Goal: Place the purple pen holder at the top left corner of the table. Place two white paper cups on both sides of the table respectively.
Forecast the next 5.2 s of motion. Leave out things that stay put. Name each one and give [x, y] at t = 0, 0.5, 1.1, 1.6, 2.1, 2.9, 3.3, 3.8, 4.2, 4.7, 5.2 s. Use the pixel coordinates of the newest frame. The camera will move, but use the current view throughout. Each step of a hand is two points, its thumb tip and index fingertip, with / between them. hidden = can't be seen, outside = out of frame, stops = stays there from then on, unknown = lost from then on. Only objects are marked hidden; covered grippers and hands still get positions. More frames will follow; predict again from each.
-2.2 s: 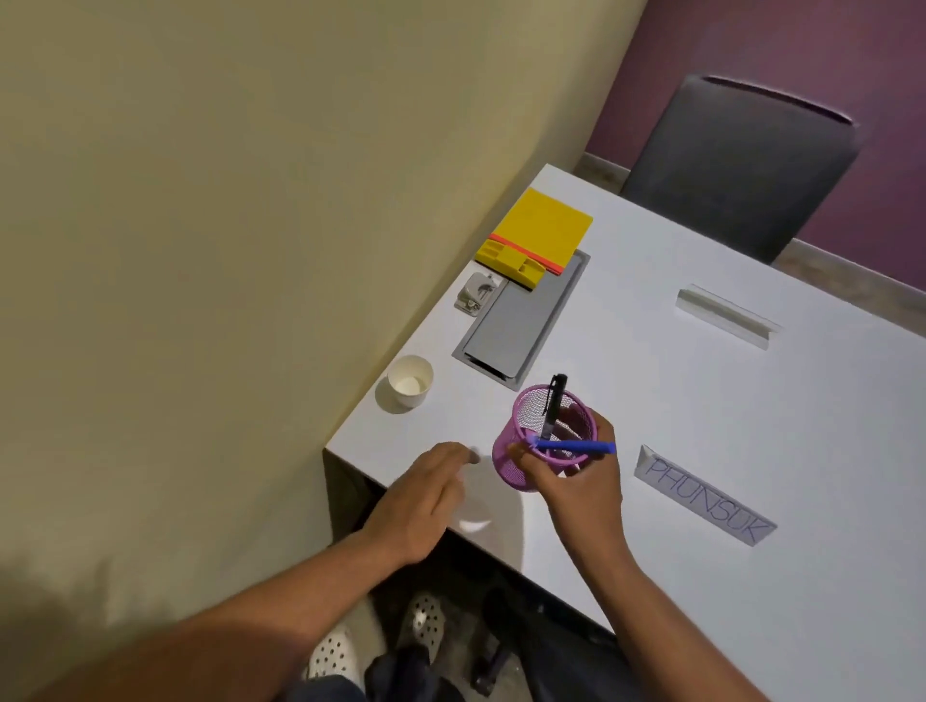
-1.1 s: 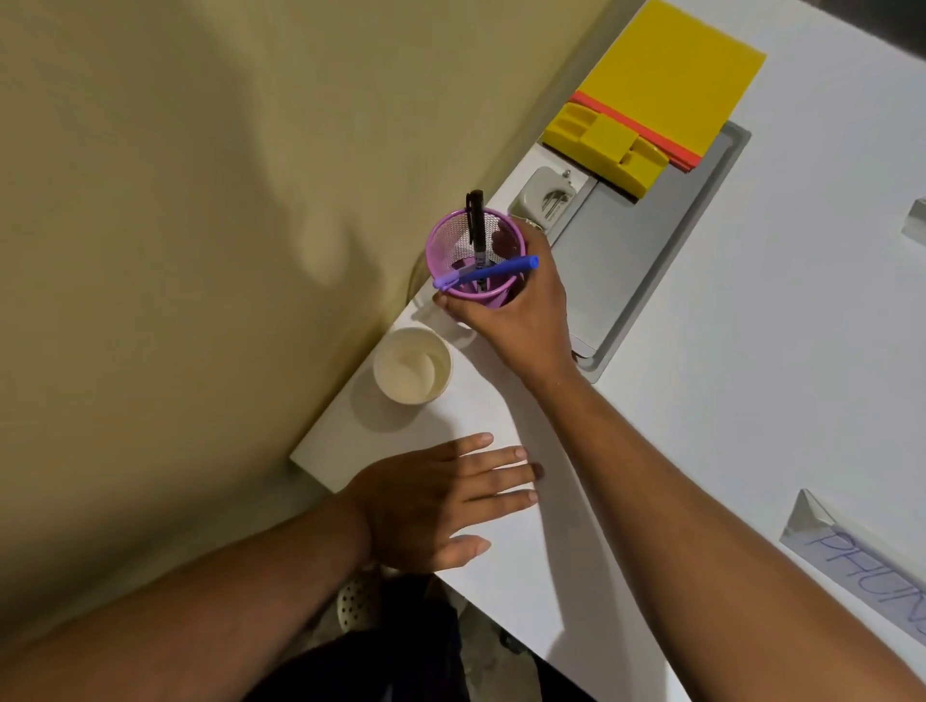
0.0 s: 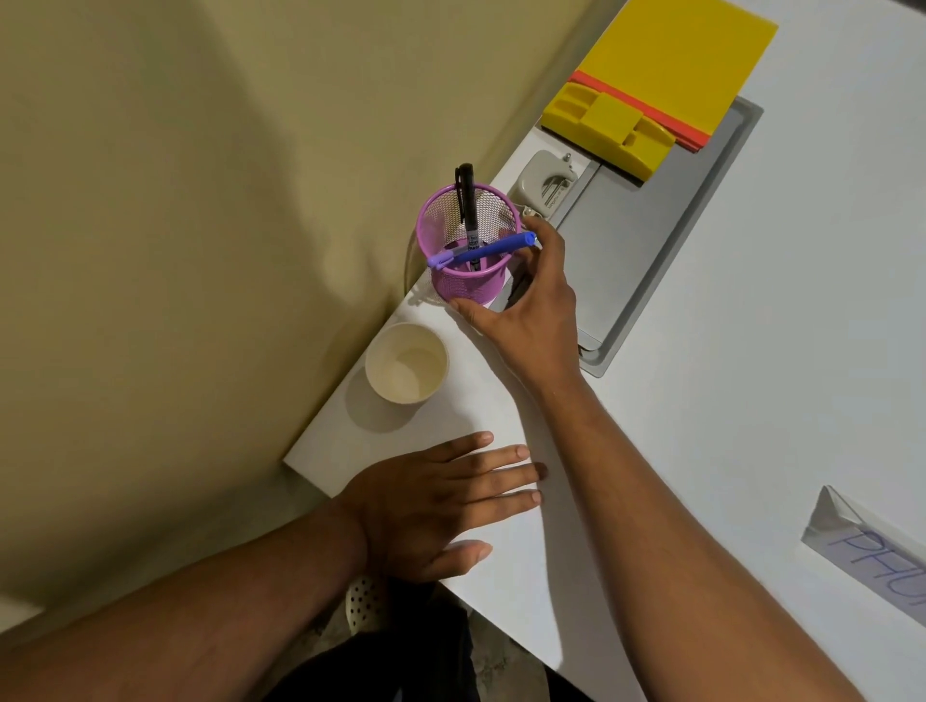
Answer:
white paper cup: [407, 362] [407, 362] [414, 358] [458, 415] outside hidden hidden hidden hidden hidden outside
left hand: [488, 533]/[533, 478] [488, 537]/[528, 480] [481, 537]/[494, 502] [478, 539]/[478, 516] outside/[248, 657] unknown
right hand: [444, 292]/[520, 221] [440, 406]/[460, 318] [387, 396]/[417, 326] [421, 474]/[464, 380] outside unknown

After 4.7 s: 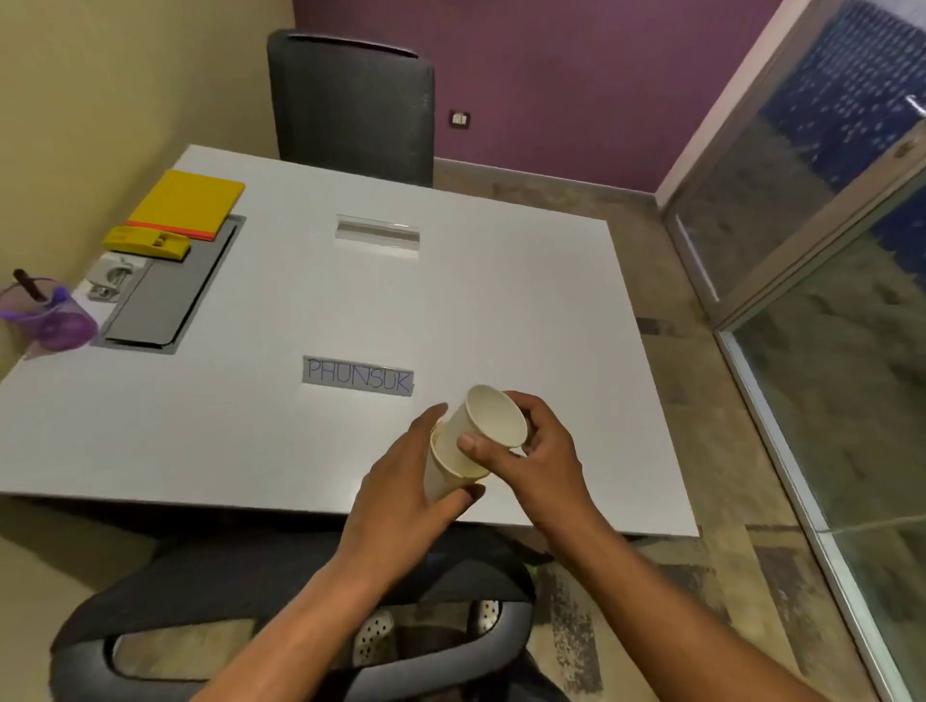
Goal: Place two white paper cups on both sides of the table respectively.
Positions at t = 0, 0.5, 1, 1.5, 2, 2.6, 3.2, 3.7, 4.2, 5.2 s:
white paper cup: [485, 427] [480, 361] [444, 361] [435, 363] stops
white paper cup: [450, 466] [445, 437] [467, 437] [467, 438] [476, 441] [532, 437] [792, 551] outside outside outside
left hand: [483, 489]/[455, 407] [473, 453]/[429, 403] [492, 450]/[441, 405] [488, 448]/[437, 409] [499, 453]/[447, 411] [562, 459]/[517, 397] [804, 587]/[789, 503] outside outside [901, 301]/[909, 299]
right hand: [463, 438]/[492, 398] [467, 370]/[484, 344] [442, 378]/[447, 345] [434, 381]/[441, 340] [440, 389]/[449, 339] [546, 447]/[537, 426] [790, 582]/[808, 525] outside outside outside

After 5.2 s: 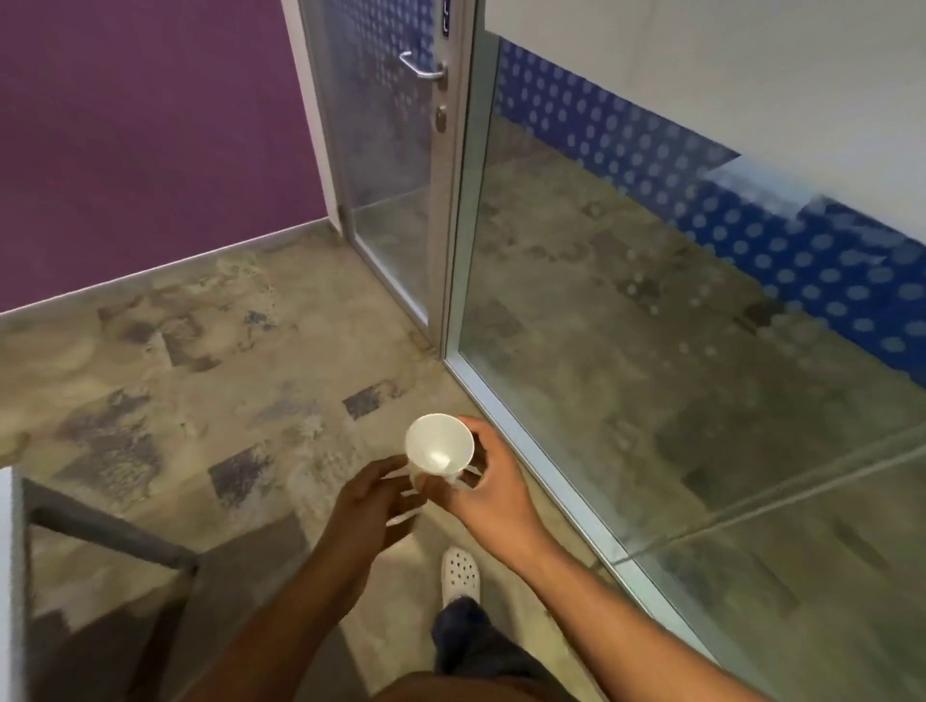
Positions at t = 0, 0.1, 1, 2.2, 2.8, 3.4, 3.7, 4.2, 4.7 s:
white paper cup: [438, 449] [426, 398] [159, 215] outside outside outside outside outside outside
left hand: [394, 483]/[410, 464] [374, 425]/[392, 418] [129, 221]/[160, 227] outside outside outside outside outside outside
right hand: [415, 479]/[446, 423] [405, 425]/[431, 378] [146, 223]/[149, 193] outside outside outside outside outside outside

